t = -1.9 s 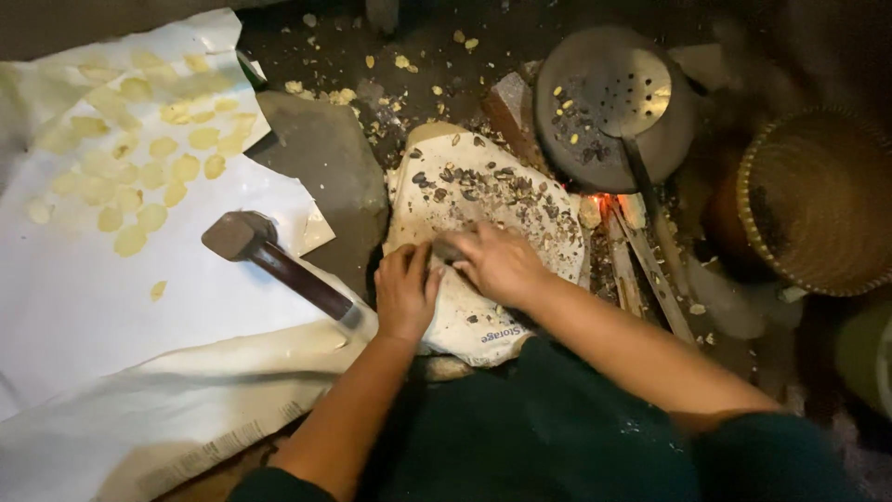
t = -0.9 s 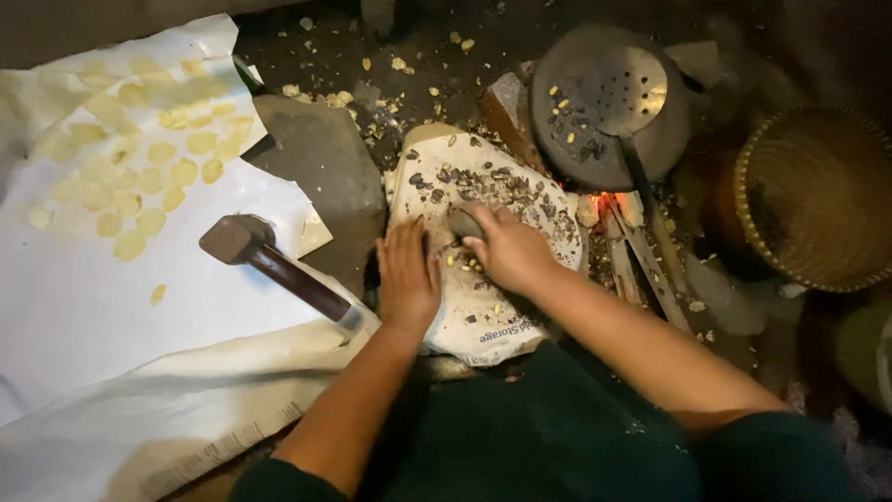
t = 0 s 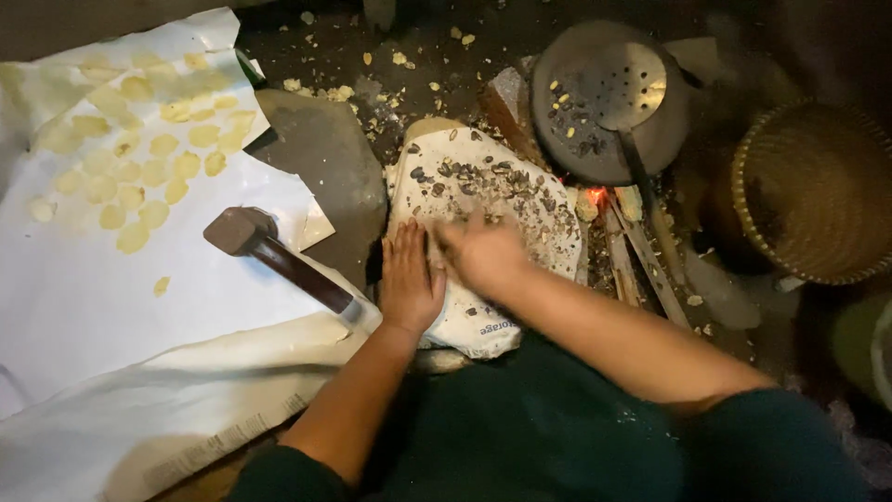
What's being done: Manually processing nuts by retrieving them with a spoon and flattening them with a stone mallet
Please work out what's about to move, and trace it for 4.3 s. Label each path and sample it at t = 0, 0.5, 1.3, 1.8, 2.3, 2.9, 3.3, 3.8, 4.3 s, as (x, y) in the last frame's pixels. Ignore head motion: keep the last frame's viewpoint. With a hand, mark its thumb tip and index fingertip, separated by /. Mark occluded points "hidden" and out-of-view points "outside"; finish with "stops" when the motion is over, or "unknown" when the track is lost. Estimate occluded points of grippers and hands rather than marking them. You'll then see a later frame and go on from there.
round grey stone: (452, 241) (511, 193) stops
square-headed mallet with dark handle: (273, 254) (273, 254) (273, 254) (273, 254) (273, 254) (273, 254) (273, 254) (273, 254) (269, 216)
handful of yellow shelled kernels: (457, 258) (457, 258) (457, 258) (457, 258) (441, 259) (425, 270) (429, 266) (351, 187) hidden
left hand: (440, 268)/(421, 227) (431, 266)/(408, 227) (498, 451)/(497, 421) (442, 276)/(434, 269) (437, 248)/(438, 246) (418, 243)/(421, 255) (417, 234)/(428, 242) (370, 139)/(392, 154) (166, 199)/(174, 196)
right hand: (448, 249)/(443, 231) (507, 218)/(494, 184) (495, 256)/(472, 254) (493, 253)/(496, 250) (476, 262)/(472, 246) (493, 307)/(497, 300) (469, 270)/(467, 264) (454, 211)/(455, 190) (268, 239)/(293, 219)

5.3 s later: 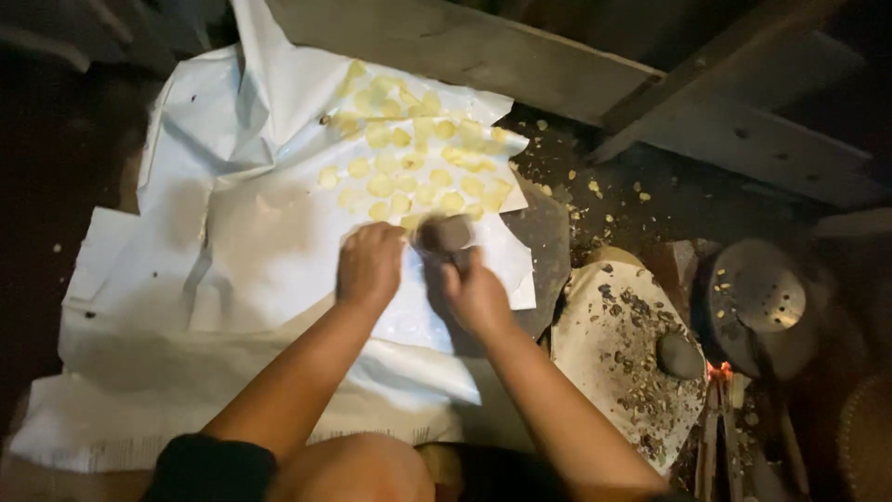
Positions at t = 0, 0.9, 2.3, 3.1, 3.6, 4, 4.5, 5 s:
square-headed mallet with dark handle: (454, 255) (457, 260) (428, 266) (429, 246) (423, 237) (394, 264) (386, 240) (372, 230)
left hand: (401, 242)/(403, 235) (398, 262)/(397, 255) (379, 274)/(376, 266) (361, 264)/(358, 251) (372, 264)/(366, 257) (341, 272)/(341, 255) (341, 259)/(339, 253) (327, 253)/(324, 239)
right hand: (445, 271)/(467, 265) (445, 273)/(467, 270) (421, 281)/(444, 275) (418, 263)/(444, 255) (406, 251)/(433, 244) (393, 282)/(416, 270) (382, 255)/(406, 249) (371, 246)/(396, 236)

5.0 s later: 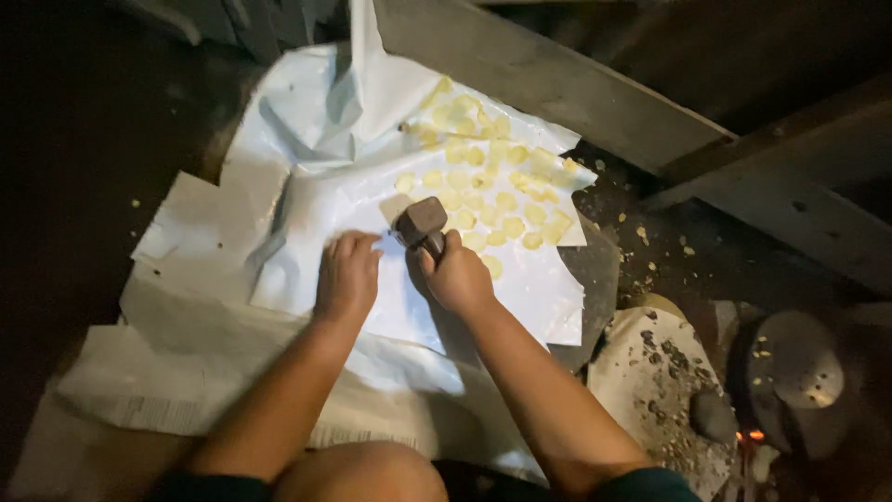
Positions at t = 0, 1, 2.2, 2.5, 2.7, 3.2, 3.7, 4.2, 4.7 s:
square-headed mallet with dark handle: (432, 241) (411, 270) (424, 289) (432, 267) (424, 277) (541, 338) (585, 363) stops
long-handled perforated metal spoon: (797, 404) (797, 404) (797, 404) (797, 404) (797, 404) (797, 404) (807, 483) (818, 481) (871, 488)
left hand: (381, 254)/(380, 240) (354, 269)/(343, 237) (356, 254)/(357, 236) (358, 256)/(357, 229) (373, 265)/(357, 226) (365, 236)/(348, 199) (505, 326)/(533, 284) (628, 466)/(651, 424) (643, 483)/(660, 444)
right hand: (424, 255)/(447, 251) (405, 284)/(428, 277) (418, 304)/(440, 297) (425, 281)/(451, 259) (412, 291)/(435, 282) (510, 334)/(524, 340) outside outside outside

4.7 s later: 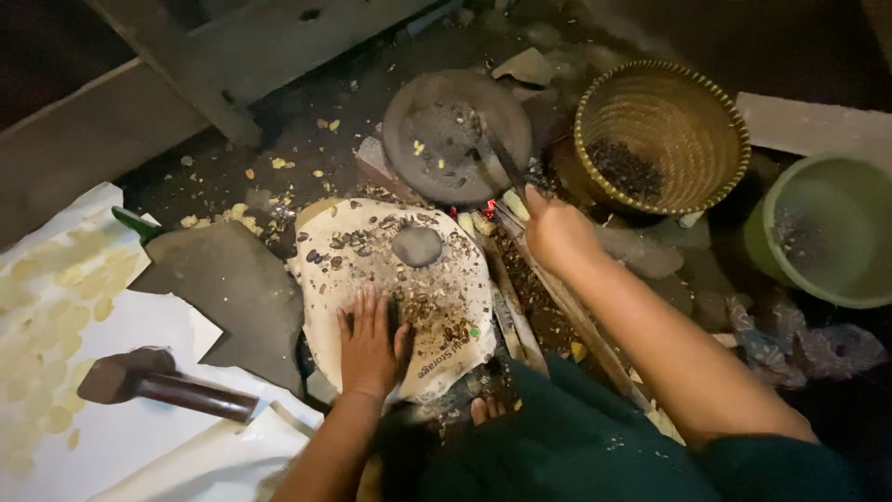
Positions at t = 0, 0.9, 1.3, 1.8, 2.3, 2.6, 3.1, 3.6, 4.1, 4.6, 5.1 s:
round grey stone: (417, 245) (419, 259) (469, 275) (536, 298) stops
long-handled perforated metal spoon: (492, 142) (477, 150) (477, 150) (477, 150) (477, 150) (477, 150) (477, 150) (497, 159) (499, 131) (498, 174) (472, 152)
stained white cloth with printed logo: (396, 294) (393, 302) (387, 289) (386, 277) (434, 231) (409, 221) (382, 295) stops
scoop of dark roasted nuts: (445, 151) (445, 151) (445, 151) (445, 151) (445, 151) (445, 151) (445, 151) (445, 151) (453, 130) (441, 146) (447, 117)
left hand: (410, 327)/(386, 292) (329, 347)/(320, 349) (324, 349)/(315, 351) (330, 266)/(319, 254) (410, 179)/(389, 140) (365, 176)/(359, 152) (279, 304)/(257, 296) (439, 359)/(419, 313) (407, 319)/(376, 282) stops
right hand: (536, 221)/(529, 190) (420, 277)/(413, 249) (527, 342)/(540, 311) (448, 342)/(455, 337) (506, 287)/(513, 276) (487, 309)/(489, 284) (520, 215)/(546, 196) (539, 211)/(536, 207) (543, 230)/(541, 189) (559, 186)/(555, 206) (524, 190)/(520, 184)

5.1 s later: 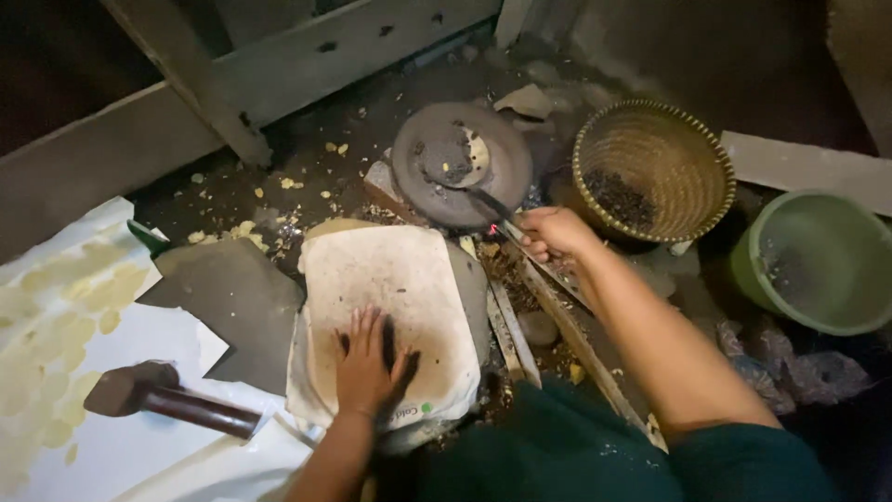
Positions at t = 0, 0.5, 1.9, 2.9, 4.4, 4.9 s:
scoop of dark roasted nuts: (449, 155) (452, 153) (441, 172) (458, 168) stops
right hand: (523, 224)/(519, 218) (526, 243)/(525, 230) (533, 250)/(529, 237) (546, 249)/(541, 232) (550, 240)/(544, 226) (553, 240)/(547, 227)

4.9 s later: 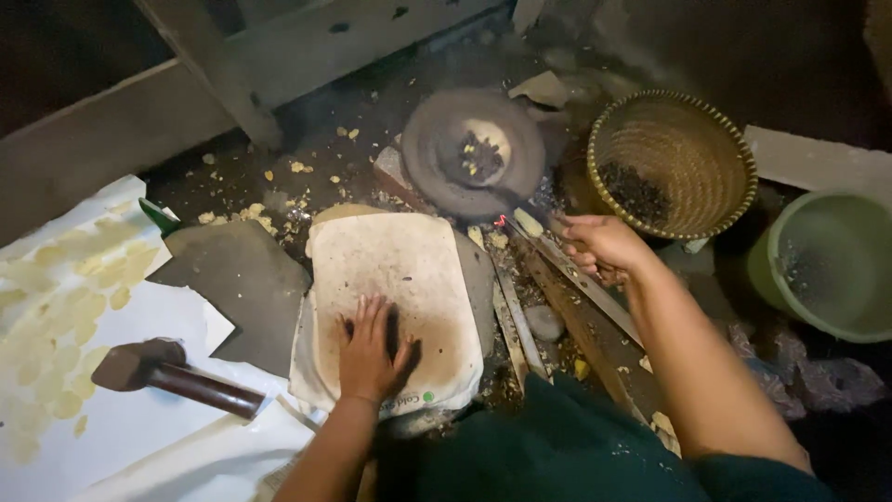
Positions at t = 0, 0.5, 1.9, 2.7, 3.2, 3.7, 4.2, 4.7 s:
long-handled perforated metal spoon: (499, 185) (500, 146) (501, 186) (492, 157) (491, 170) (485, 182) (447, 269) (530, 154)
scoop of dark roasted nuts: (478, 155) (479, 100) (480, 156) (465, 116) (463, 134) (464, 151) (409, 265) (384, 301)
left hand: (410, 339)/(391, 302) (412, 340)/(391, 302) (410, 339)/(390, 303) (409, 343)/(389, 304) (410, 340)/(388, 301) (411, 339)/(386, 301) (421, 328)/(346, 290) (413, 327)/(353, 291)
right hand: (569, 230)/(563, 217) (589, 218)/(582, 197) (572, 232)/(568, 218) (577, 223)/(571, 203) (562, 228)/(556, 211) (564, 235)/(559, 217) (575, 341)/(548, 313) (600, 254)/(596, 221)

